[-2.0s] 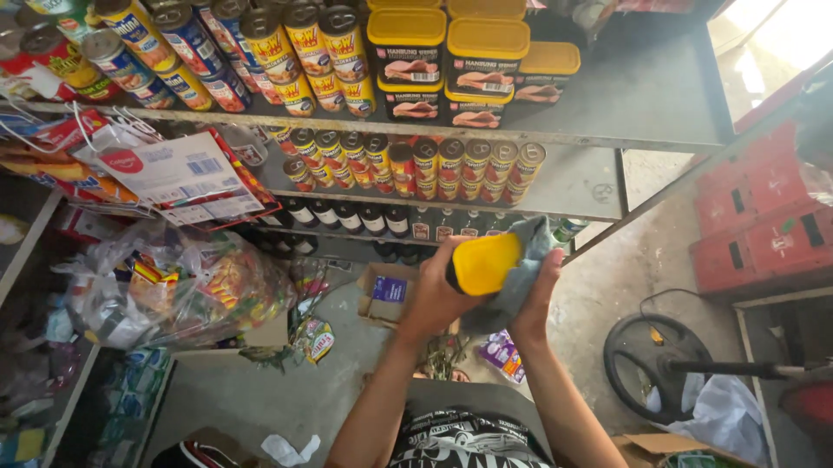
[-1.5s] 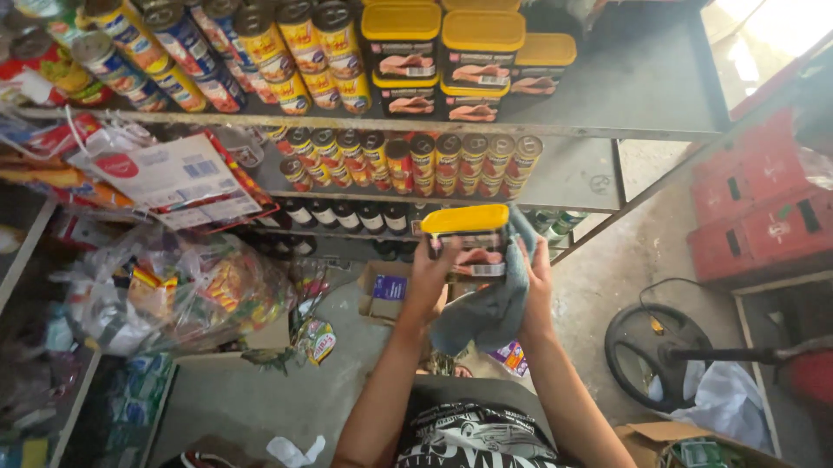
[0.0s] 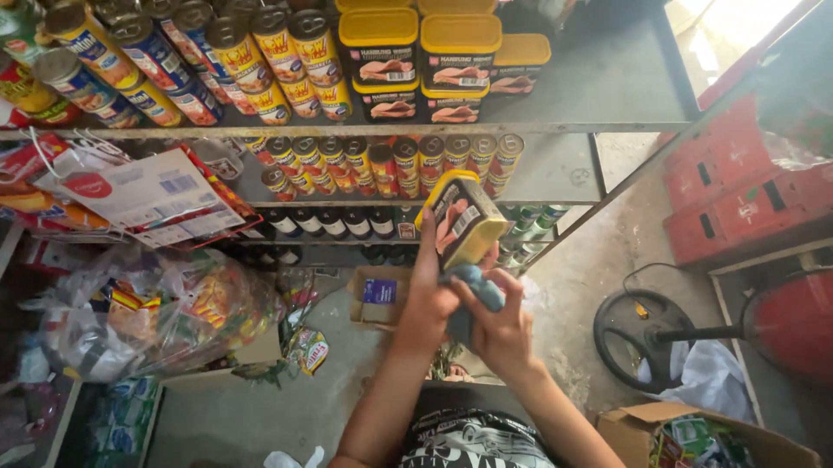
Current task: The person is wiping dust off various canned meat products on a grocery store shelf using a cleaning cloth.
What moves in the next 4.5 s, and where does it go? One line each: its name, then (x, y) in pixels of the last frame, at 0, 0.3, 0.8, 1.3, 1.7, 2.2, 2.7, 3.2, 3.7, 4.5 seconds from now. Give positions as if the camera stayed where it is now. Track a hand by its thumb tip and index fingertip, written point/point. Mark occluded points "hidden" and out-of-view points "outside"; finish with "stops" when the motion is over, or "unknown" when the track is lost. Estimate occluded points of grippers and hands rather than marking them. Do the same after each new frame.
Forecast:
black luncheon meat can with yellow lid: (463, 221) (475, 227) (537, 194) (623, 91) (617, 90) (629, 91) (660, 91) (677, 102) (676, 94) (676, 94)
black luncheon meat can with yellow lid: (519, 64) (519, 64) (519, 64) (519, 64) (519, 64) (519, 64) (519, 64) (519, 64) (519, 64) (543, 73)
gray-blue cleaning cloth: (474, 296) (506, 343) (543, 301) (639, 206) (639, 192) (647, 195) (676, 196) (660, 195) (634, 164) (564, 168)
left hand: (422, 214)/(463, 205) (455, 221)/(462, 205) (551, 210)/(529, 171) (671, 96)/(657, 50) (654, 96)/(630, 65) (634, 117)/(637, 67) (689, 94)/(670, 48) (698, 101)/(685, 54) (616, 92)/(620, 38) (561, 97)/(530, 64)
right hand: (483, 312)/(458, 283) (537, 296)/(528, 300) (567, 234)/(600, 192) (676, 122)/(718, 77) (666, 117)/(705, 78) (674, 118)/(711, 84) (709, 121)/(746, 91) (702, 123)/(746, 100) (660, 90)/(682, 55) (586, 87)/(591, 58)

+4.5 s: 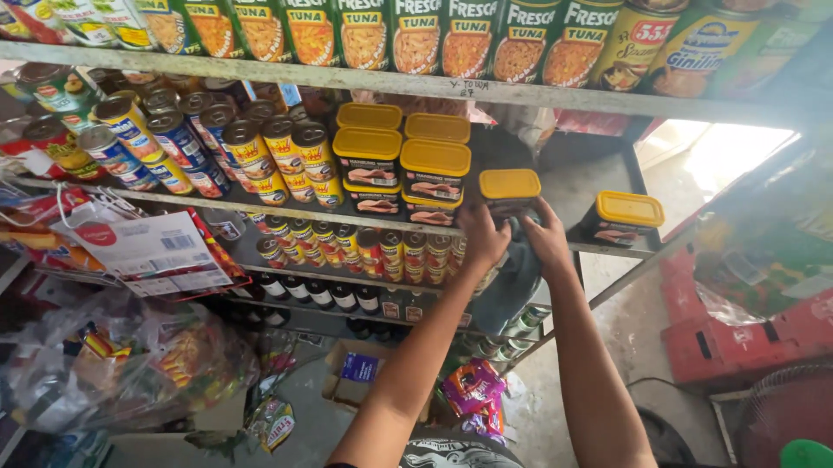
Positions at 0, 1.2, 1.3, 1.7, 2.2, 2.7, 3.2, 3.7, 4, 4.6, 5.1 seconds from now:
black luncheon meat can with yellow lid: (509, 194) (452, 290) (440, 295) (421, 314) (418, 329) (418, 328) (411, 330) (418, 332) (441, 328) (432, 319) (429, 319)
gray-blue cleaning cloth: (508, 283) (467, 381) (466, 383) (443, 330) (409, 381) (412, 370) (402, 404) (408, 414) (409, 388) (425, 381) (466, 384)
left hand: (507, 222)/(479, 193) (453, 312)/(434, 275) (438, 318)/(420, 279) (413, 336)/(401, 299) (405, 343)/(396, 310) (406, 345)/(395, 312) (401, 348)/(387, 313) (405, 350)/(395, 315) (423, 339)/(421, 313) (426, 334)/(409, 303) (423, 330)/(408, 301)
right hand: (524, 217)/(531, 193) (489, 313)/(491, 291) (503, 314)/(493, 306) (440, 305)/(449, 292) (429, 328)/(430, 314) (420, 325)/(422, 314) (421, 363)/(409, 338) (444, 388)/(420, 350) (416, 382)/(396, 355) (438, 379)/(415, 351) (460, 349)/(457, 325)

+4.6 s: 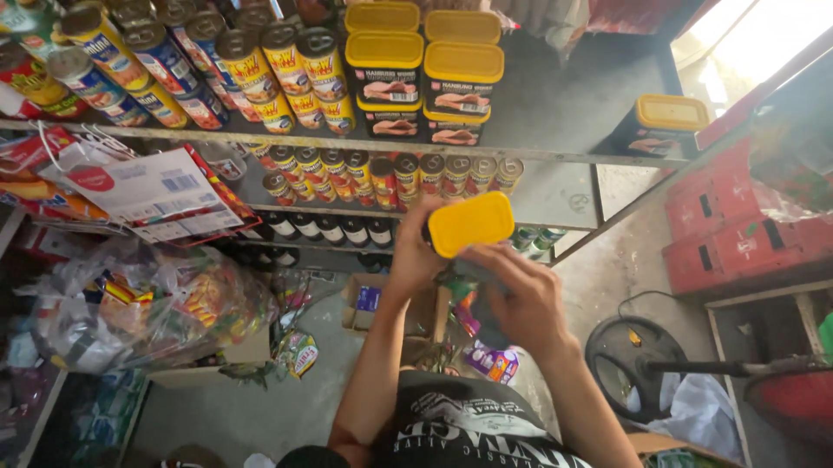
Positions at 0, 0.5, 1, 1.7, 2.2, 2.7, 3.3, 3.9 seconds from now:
black luncheon meat can with yellow lid: (470, 226) (470, 223) (480, 223) (500, 220) (495, 219) (513, 217) (499, 225) (492, 231)
gray-blue cleaning cloth: (479, 283) (532, 282) (484, 283) (489, 274) (544, 244) (505, 266) (526, 236) (542, 256)
left hand: (471, 238)/(453, 206) (471, 233)/(456, 200) (480, 240)/(467, 200) (488, 233)/(486, 200) (491, 226)/(479, 195) (505, 226)/(494, 196) (498, 238)/(492, 202) (486, 243)/(477, 207)
right hand: (492, 282)/(469, 253) (523, 246)/(522, 219) (502, 271)/(479, 246) (485, 237)/(489, 218) (540, 208)/(549, 198) (502, 258)/(499, 230) (523, 232)/(519, 203) (541, 221)/(537, 201)

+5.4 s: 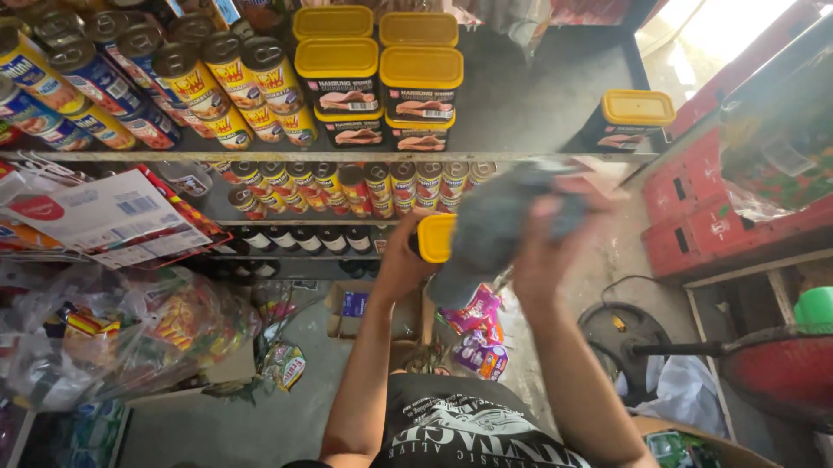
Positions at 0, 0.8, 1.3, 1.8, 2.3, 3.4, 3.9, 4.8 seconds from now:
black luncheon meat can with yellow lid: (446, 238) (440, 234) (445, 237) (436, 220) (459, 234) (462, 225) (420, 242) (409, 231)
gray-blue cleaning cloth: (497, 227) (459, 277) (463, 261) (456, 285) (492, 288) (471, 268) (412, 282) (434, 282)
left hand: (451, 254)/(442, 219) (443, 239)/(428, 212) (443, 251)/(430, 221) (441, 239)/(418, 205) (402, 213)/(453, 203) (409, 203)/(457, 193) (372, 220)/(415, 217) (357, 206)/(418, 203)
right hand: (542, 202)/(565, 184) (463, 241)/(461, 207) (466, 229)/(469, 208) (464, 269)/(462, 234) (512, 224)/(502, 206) (461, 260)/(458, 246) (413, 279)/(402, 259) (446, 260)/(431, 236)

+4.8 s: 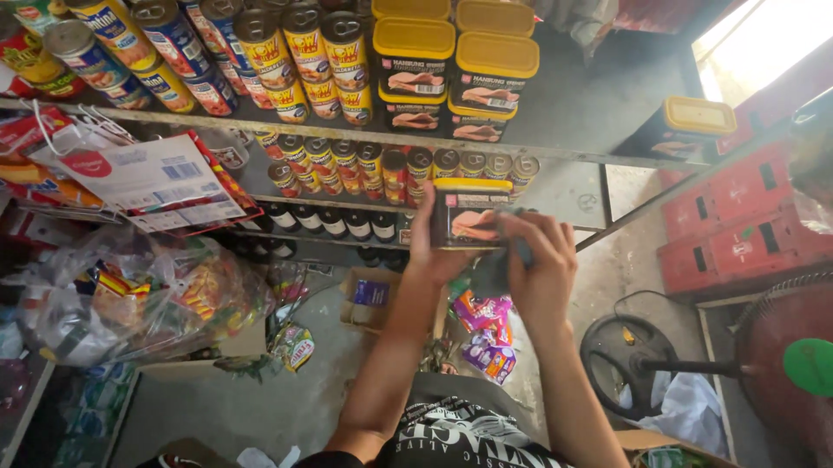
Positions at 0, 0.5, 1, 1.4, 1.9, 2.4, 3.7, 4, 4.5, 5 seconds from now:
black luncheon meat can with yellow lid: (471, 213) (495, 228) (491, 211) (506, 221) (503, 221) (498, 212) (491, 212) (480, 205) (479, 211) (495, 217)
gray-blue cleaning cloth: (500, 264) (513, 255) (498, 277) (508, 263) (519, 264) (523, 273) (504, 280) (502, 279) (502, 270) (514, 258)
left hand: (421, 183)/(483, 186) (451, 195)/(488, 182) (444, 185)/(479, 167) (459, 192)/(496, 182) (455, 189)/(495, 180) (444, 179)/(499, 157) (460, 190)/(494, 195) (448, 183)/(488, 184) (443, 184)/(486, 186) (466, 192)/(488, 176)
right hand: (513, 244)/(502, 217) (520, 223)/(515, 208) (500, 250)/(498, 232) (497, 247)/(494, 230) (525, 234)/(524, 217) (550, 225)/(544, 211) (493, 265)/(495, 249) (500, 251)/(505, 238) (489, 240)/(494, 227) (526, 196)/(521, 182)

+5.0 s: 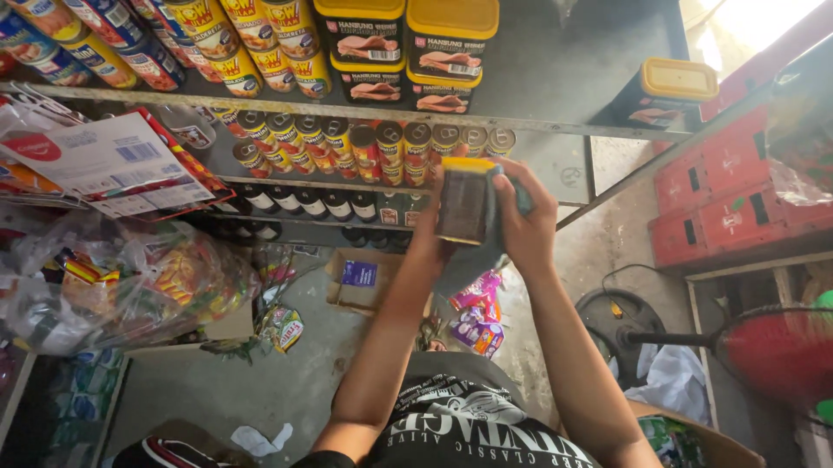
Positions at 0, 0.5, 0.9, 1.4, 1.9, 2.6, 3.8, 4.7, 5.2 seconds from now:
black luncheon meat can with yellow lid: (466, 200) (455, 183) (445, 186) (444, 182) (452, 192) (438, 186) (449, 195) (459, 202) (442, 186)
gray-blue cleaning cloth: (484, 244) (459, 233) (463, 237) (477, 238) (480, 230) (458, 247) (490, 244) (481, 238) (457, 279)
left hand: (435, 172)/(462, 154) (413, 160)/(450, 141) (399, 160)/(440, 131) (393, 159)/(439, 125) (415, 167)/(448, 128) (388, 163)/(432, 130) (424, 163)/(439, 145) (435, 169)/(451, 179) (404, 159)/(443, 161)
right hand: (497, 177)/(493, 162) (450, 201)/(454, 194) (460, 189)/(466, 181) (482, 186)/(486, 178) (477, 169)/(483, 163) (472, 204)/(476, 195) (474, 217)/(506, 193) (499, 195)/(492, 173) (473, 244)/(461, 225)

